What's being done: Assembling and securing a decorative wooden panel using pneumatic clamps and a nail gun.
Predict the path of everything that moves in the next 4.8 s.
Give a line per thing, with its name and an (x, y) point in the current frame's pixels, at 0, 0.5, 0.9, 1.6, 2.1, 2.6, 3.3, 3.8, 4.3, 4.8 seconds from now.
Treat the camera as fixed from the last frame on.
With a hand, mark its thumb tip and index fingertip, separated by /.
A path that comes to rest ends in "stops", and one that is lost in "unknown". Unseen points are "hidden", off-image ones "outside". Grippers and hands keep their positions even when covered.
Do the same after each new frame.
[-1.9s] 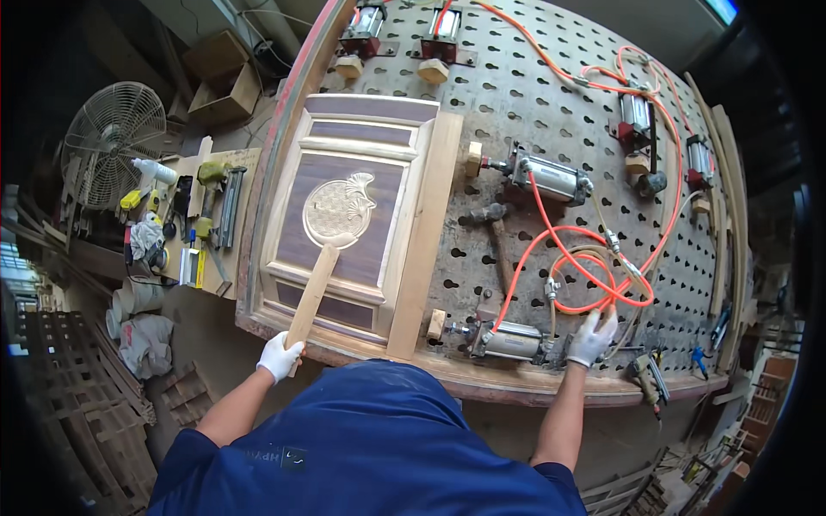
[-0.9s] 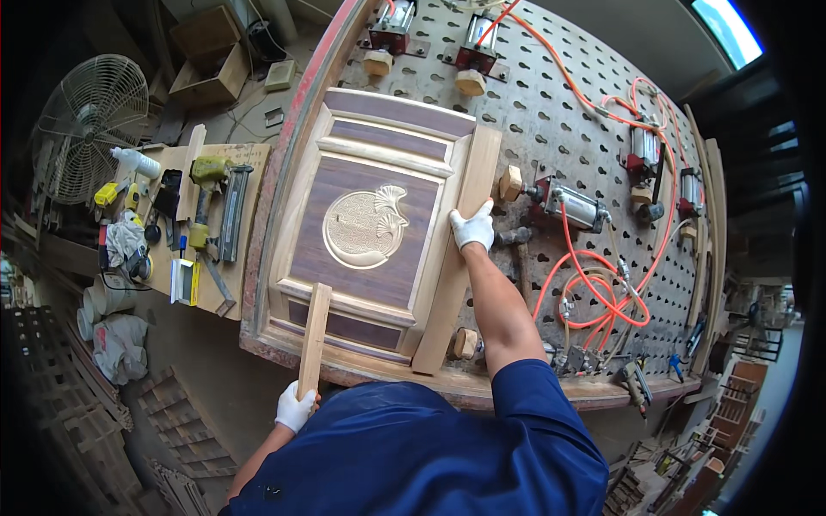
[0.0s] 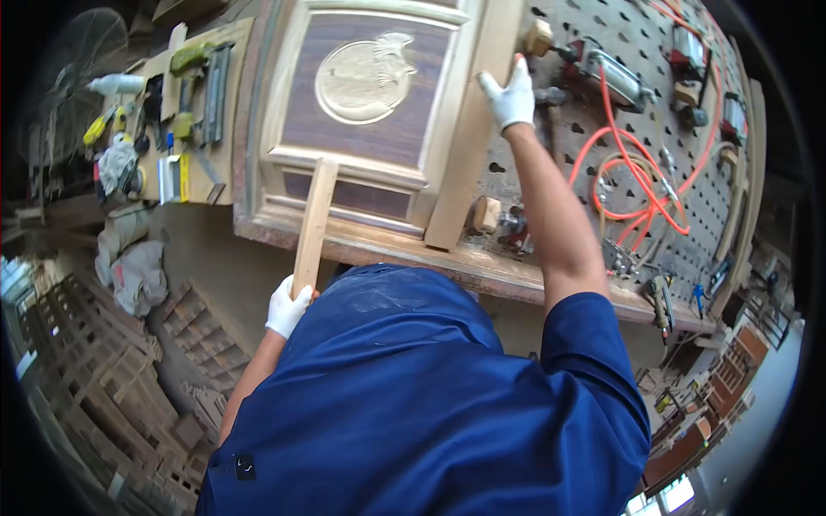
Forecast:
short wooden stick: (312, 230) (322, 213) (347, 234) (390, 232) (384, 199) (260, 307) (278, 219) (297, 209) stops
wooden-handled hammer: (554, 124) (554, 124) (554, 124) (554, 124) (554, 124) (541, 108) (492, 288) (488, 276) (525, 283) (501, 279)
left hand: (306, 292)/(304, 283) (322, 259)/(323, 256) (347, 289)/(345, 278) (361, 290)/(361, 267) (358, 261)/(364, 232) (280, 349)/(275, 333) (277, 275)/(278, 258) (286, 263)/(290, 246) (286, 259)/(291, 242) (285, 256)/(290, 239)
right hand: (484, 79)/(516, 62) (638, 260)/(637, 261) (634, 254)/(632, 256) (449, 237)/(444, 234) (494, 189)/(497, 178) (534, 127)/(543, 119) (487, 292)/(484, 292) (478, 285)/(482, 277) (517, 282)/(538, 268) (491, 280)/(511, 260)

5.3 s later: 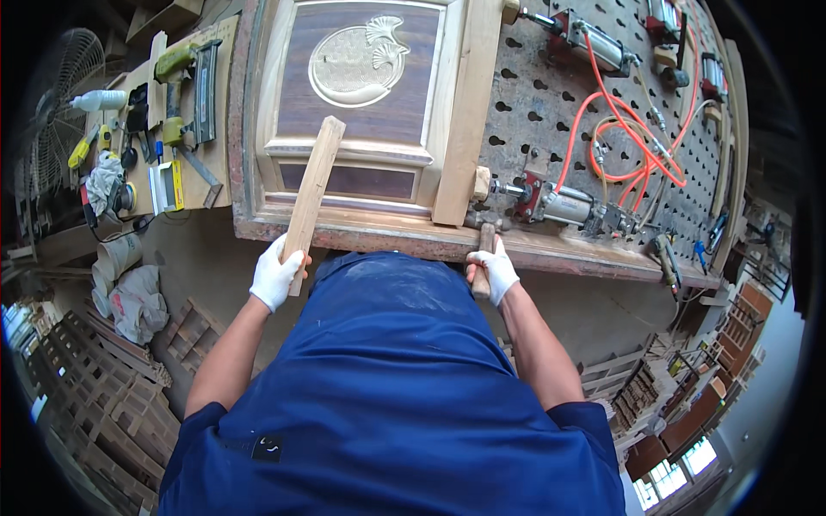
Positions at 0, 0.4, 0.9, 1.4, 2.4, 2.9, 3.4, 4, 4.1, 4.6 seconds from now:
short wooden stick: (310, 200) (305, 198) (303, 198) (336, 179) (308, 155) (319, 149) (364, 125) (472, 125) (476, 133) (509, 137)
wooden-handled hammer: (485, 249) (504, 248) (486, 239) (531, 192) (557, 85) (546, 95) (558, 108) (561, 119) stops
left hand: (300, 253)/(301, 234) (292, 254)/(293, 233) (286, 257)/(289, 236) (310, 238)/(311, 219) (293, 220)/(297, 204) (304, 211)/(307, 194) (335, 195)/(337, 174) (437, 171)/(439, 145) (442, 180)/(439, 152) (512, 170)/(490, 149)
right hand: (516, 256)/(530, 236) (520, 255)/(536, 239) (490, 252)/(507, 230) (535, 204)/(535, 176) (548, 91)/(558, 81) (534, 105)/(549, 91) (546, 116)/(561, 108) (609, 207)/(610, 204) (623, 229)/(623, 230) (618, 224)/(618, 228)

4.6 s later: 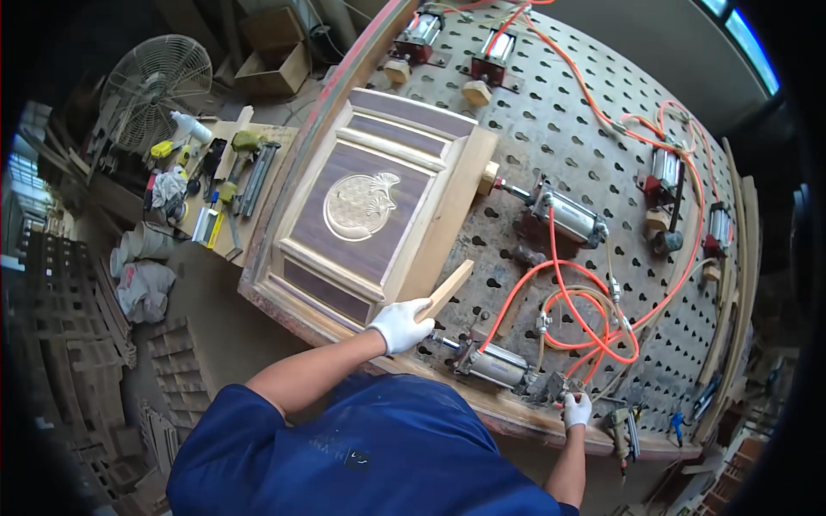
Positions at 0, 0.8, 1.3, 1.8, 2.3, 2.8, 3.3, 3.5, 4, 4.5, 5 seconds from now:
short wooden stick: (439, 297) (445, 289) (449, 288) (437, 283) (448, 288) (451, 283) (456, 303) (481, 303) (605, 336) (634, 308) (634, 308)
wooden-handled hammer: (518, 292) (518, 292) (518, 292) (518, 292) (518, 292) (518, 292) (518, 292) (518, 292) (518, 292) (528, 275) (525, 283)
left hand: (427, 323)/(424, 304) (446, 298)/(440, 294) (450, 299)/(442, 293) (440, 293)/(434, 285) (456, 308)/(443, 295) (455, 306)/(445, 293) (443, 339)/(444, 316) (448, 358)/(457, 323) (423, 351)/(438, 322) (349, 319)/(351, 307) (315, 321)/(318, 310)
right hand: (568, 398)/(569, 401) (558, 384)/(560, 385) (566, 383)/(568, 382) (562, 389)/(567, 386) (573, 368)/(577, 365) (580, 378)/(586, 374) (590, 369)/(596, 363) (487, 329)/(485, 323) (585, 323)/(615, 318) (512, 275)/(535, 274) (528, 265)/(527, 268)

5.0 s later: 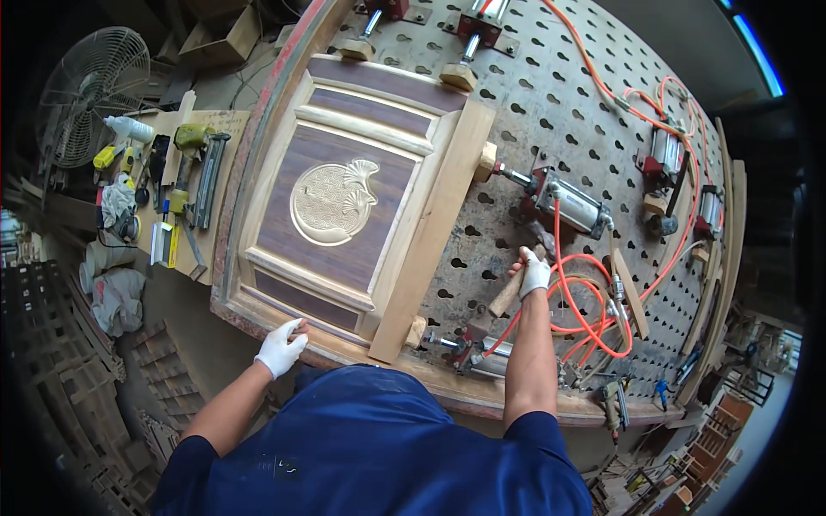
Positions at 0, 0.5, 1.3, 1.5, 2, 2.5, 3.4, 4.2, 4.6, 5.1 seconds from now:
wooden-handled hammer: (523, 271) (481, 269) (545, 172) (526, 175) (441, 379) (444, 387) (441, 386) (438, 383) (434, 382) (517, 402)
olive pneumatic nail gun: (614, 405) (614, 405) (614, 405) (614, 405) (614, 405) (614, 405) (614, 405) (615, 401) (610, 403) (617, 443)
left hand: (302, 340)/(303, 324) (275, 330)/(276, 320) (346, 227)/(327, 202) (350, 225)/(331, 200) (356, 223)/(337, 196) (296, 332)/(295, 312) (293, 331)/(291, 310) (410, 390)/(400, 377) (434, 409)/(423, 381) (519, 421)/(513, 415)
right hand: (525, 251)/(524, 254) (473, 241)/(477, 244) (540, 148)/(537, 155) (524, 154)/(521, 164) (438, 365)/(436, 371) (437, 376)/(436, 374) (438, 387)/(451, 370) (605, 411)/(609, 408) (604, 405)/(610, 398) (616, 440)/(617, 437)

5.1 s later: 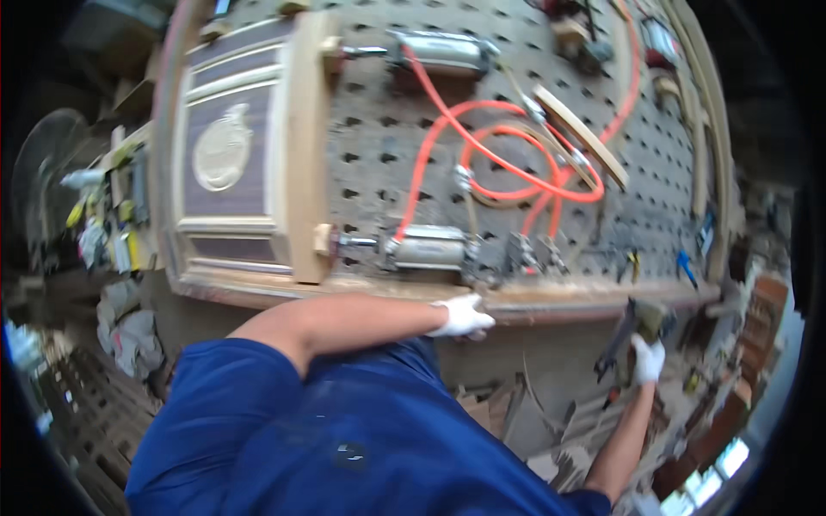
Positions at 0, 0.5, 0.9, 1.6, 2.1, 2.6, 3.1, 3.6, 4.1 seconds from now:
olive pneumatic nail gun: (638, 335) (515, 291) (219, 179) (156, 159) (171, 95) (186, 62) (182, 61) (207, 51) (295, 45)
left hand: (485, 322)/(479, 318) (443, 281)/(436, 299) (206, 183)/(211, 169) (170, 174)/(181, 165) (179, 152)/(174, 139) (177, 155)/(172, 141) (176, 154)/(172, 141) (184, 152)/(174, 134) (183, 152)/(169, 136)
right hand: (636, 332)/(637, 328) (527, 301)/(520, 289) (237, 175)/(237, 164) (176, 162)/(181, 147) (180, 92)/(187, 90) (188, 58)/(196, 57) (187, 63)/(192, 61) (209, 47)/(216, 48) (305, 40)/(308, 43)

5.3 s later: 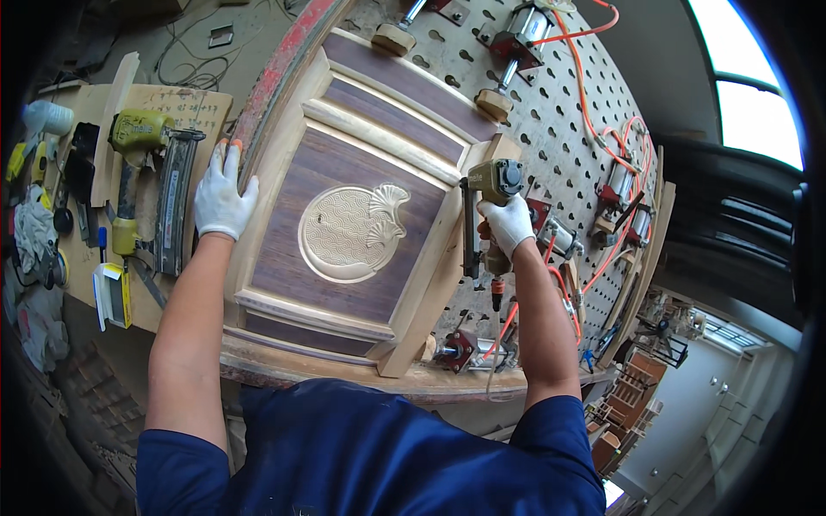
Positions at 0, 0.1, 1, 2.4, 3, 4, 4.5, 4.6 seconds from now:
olive pneumatic nail gun: (490, 206) (488, 202) (479, 186) (349, 211) (283, 325) (417, 358) stops
left hand: (246, 178)/(230, 142) (247, 179)/(232, 143) (251, 179)/(238, 143) (254, 173)/(241, 142) (201, 315)/(195, 297) (223, 329)/(217, 312) stops
right hand: (484, 204)/(485, 199) (483, 203)/(485, 198) (476, 194)/(477, 188) (341, 205)/(342, 200) (282, 340)/(280, 331) (410, 366)/(409, 353) (419, 368)/(417, 346) (418, 370)/(415, 343)

